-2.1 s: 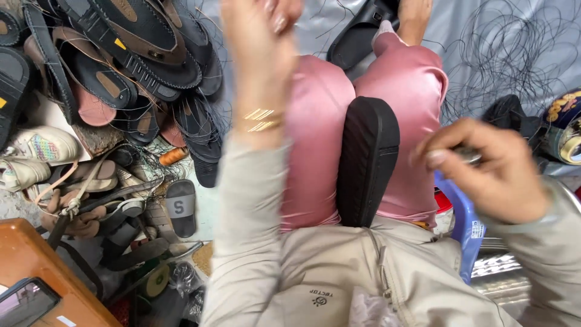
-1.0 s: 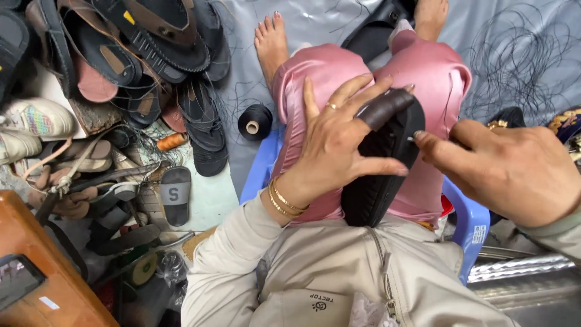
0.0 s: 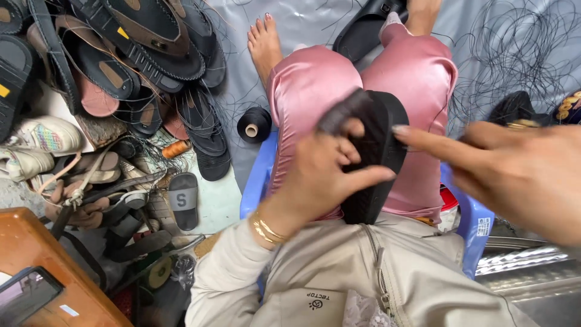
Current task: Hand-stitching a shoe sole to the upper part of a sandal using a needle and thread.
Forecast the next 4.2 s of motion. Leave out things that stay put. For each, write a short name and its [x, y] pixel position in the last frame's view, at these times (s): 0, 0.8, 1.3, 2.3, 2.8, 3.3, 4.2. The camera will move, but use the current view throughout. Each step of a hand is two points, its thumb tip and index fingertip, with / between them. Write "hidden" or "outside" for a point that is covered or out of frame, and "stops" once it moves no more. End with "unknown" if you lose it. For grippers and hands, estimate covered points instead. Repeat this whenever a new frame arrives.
black slide sandal: [374, 154] [375, 167] [362, 183] [370, 160] [374, 157] [370, 155] [377, 157]
stitching awl: [417, 150] [430, 155] hidden hidden [408, 150] [407, 145] hidden
black stitching thread: [365, 136] [307, 154] [312, 147] [322, 133] [426, 117] [427, 122] [429, 134]
left hand: [384, 170]/[358, 139] [385, 190]/[359, 133] [385, 259]/[388, 239] [311, 144]/[300, 85] [391, 179]/[382, 97] [373, 160]/[362, 100] [396, 168]/[364, 135]
right hand: [454, 168]/[416, 128] [418, 168]/[421, 159] unknown

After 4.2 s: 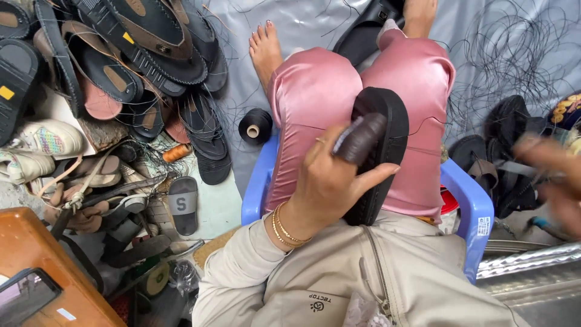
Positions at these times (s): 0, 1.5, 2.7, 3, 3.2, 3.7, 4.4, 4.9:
black slide sandal: [377, 154] [410, 219] [410, 219] [410, 219] [410, 219] [410, 219] [398, 179] [388, 163]
stitching awl: hidden hidden hidden [471, 165] [456, 158] [483, 138] hidden hidden
orange thread snips: hidden hidden [477, 198] [447, 160] [441, 151] [453, 124] [460, 151] [441, 142]
black stitching thread: [427, 132] [341, 105] [438, 159] [439, 134] [437, 137] [400, 147] [420, 152] hidden
left hand: [395, 167]/[364, 134] [230, 38]/[226, 36] [433, 147]/[455, 113] [439, 148]/[451, 99] [446, 145]/[456, 98] [372, 145]/[342, 107] [406, 154]/[392, 151] [406, 149]/[392, 148]

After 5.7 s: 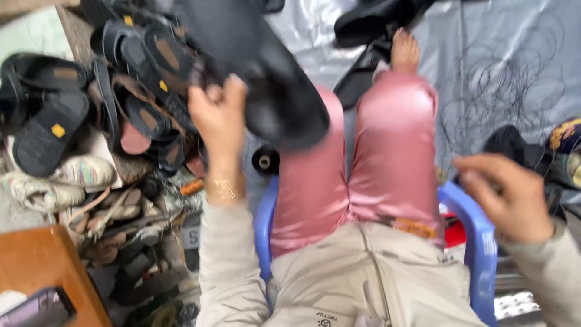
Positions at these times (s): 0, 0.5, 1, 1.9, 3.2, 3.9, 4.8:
black slide sandal: [259, 68] outside outside outside [265, 81] hidden hidden
black sandal with ridged sole: [377, 18] [387, 1] outside outside [350, 151] [364, 158] [364, 160]
stitching awl: hidden [399, 17] [398, 10] [387, 26] hidden [385, 203] [381, 203]
left hand: [242, 84]/[218, 73] [271, 111]/[267, 114] [339, 3]/[327, 22] outside [360, 201]/[326, 189] [369, 226]/[343, 174] [373, 221]/[350, 176]
right hand: [466, 173]/[456, 161] [387, 17]/[398, 15] [381, 10]/[393, 10] [374, 33]/[382, 28] [416, 250]/[409, 237] [408, 222]/[397, 201] [404, 215]/[382, 202]

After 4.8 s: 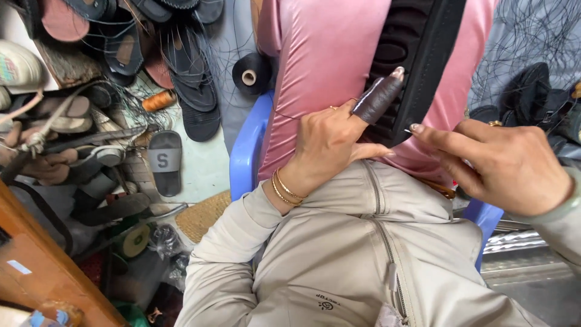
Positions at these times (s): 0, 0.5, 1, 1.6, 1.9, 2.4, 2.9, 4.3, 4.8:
black sandal with ridged sole: [413, 64] [413, 67] [447, 47] [447, 47] [447, 47] [447, 47] [447, 47] outside outside
stitching awl: [416, 133] [430, 128] [438, 148] [421, 140] [412, 137] [401, 131] [397, 131] hidden hidden
black stitching thread: hidden hidden hidden [379, 155] [372, 147] [377, 143] [374, 136] hidden hidden
left hand: [394, 156]/[382, 90] [393, 155]/[377, 94] [306, 202]/[372, 203] [355, 189]/[406, 83] [377, 165]/[405, 85] [365, 184]/[363, 174] [398, 161]/[376, 101] [441, 144]/[421, 51] [396, 138]/[381, 93]
right hand: [443, 152]/[418, 131] [420, 136]/[416, 126] [442, 163]/[444, 119] [399, 165]/[407, 171] [395, 151]/[393, 135] [412, 148]/[419, 129] [424, 152]/[416, 120] unknown

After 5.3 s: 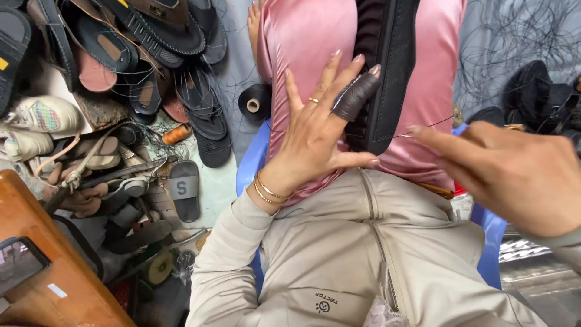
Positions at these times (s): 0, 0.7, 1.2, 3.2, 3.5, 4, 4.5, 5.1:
stitching awl: [407, 136] [397, 132] [400, 131] hidden [438, 143] [435, 147] [431, 151] [467, 177]
black stitching thread: [436, 123] [436, 123] hidden [425, 138] [405, 143] [427, 157] [405, 153] [399, 160]
left hand: [381, 166]/[371, 75] [377, 161]/[385, 77] [374, 160]/[380, 75] [386, 156]/[359, 137] [381, 170]/[353, 123] [383, 155]/[362, 118] [366, 160]/[368, 147] [336, 58]/[322, 41]
right hand: [453, 156]/[427, 128] [437, 149]/[403, 127] [407, 138]/[405, 124] [485, 190]/[468, 167] [421, 148]/[423, 134] [520, 173]/[555, 192] [420, 154]/[417, 144] [432, 178]/[452, 185]

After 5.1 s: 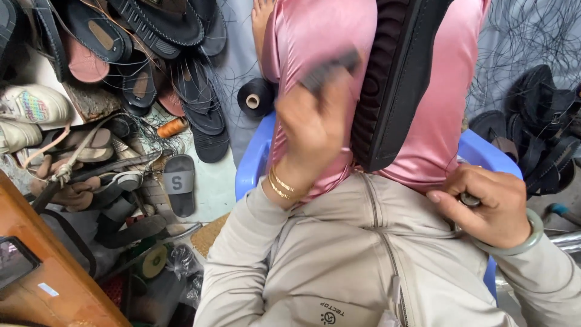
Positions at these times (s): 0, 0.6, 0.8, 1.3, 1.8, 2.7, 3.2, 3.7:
black sandal with ridged sole: [397, 77] [397, 77] [397, 77] [391, 95] [392, 88] stops
stitching awl: [467, 197] [413, 156] [397, 143] [397, 150] [428, 154] [415, 153] [408, 153] hidden
black stitching thread: [399, 177] [316, 139] [350, 138] [430, 136] [430, 136] [388, 143] [365, 147] [415, 143]
left hand: [341, 75]/[326, 55] [235, 98]/[245, 100] [325, 140]/[283, 80] [391, 162]/[356, 101] [386, 145]/[355, 98] [352, 209]/[357, 201] [360, 159]/[352, 120] [388, 156]/[361, 128]
right hand: [431, 195]/[451, 204] [492, 154]/[490, 123] [435, 164]/[407, 138] [433, 167]/[401, 140] [425, 164]/[397, 135] [391, 165]/[377, 130] [395, 158]/[395, 126] [458, 184]/[437, 133]

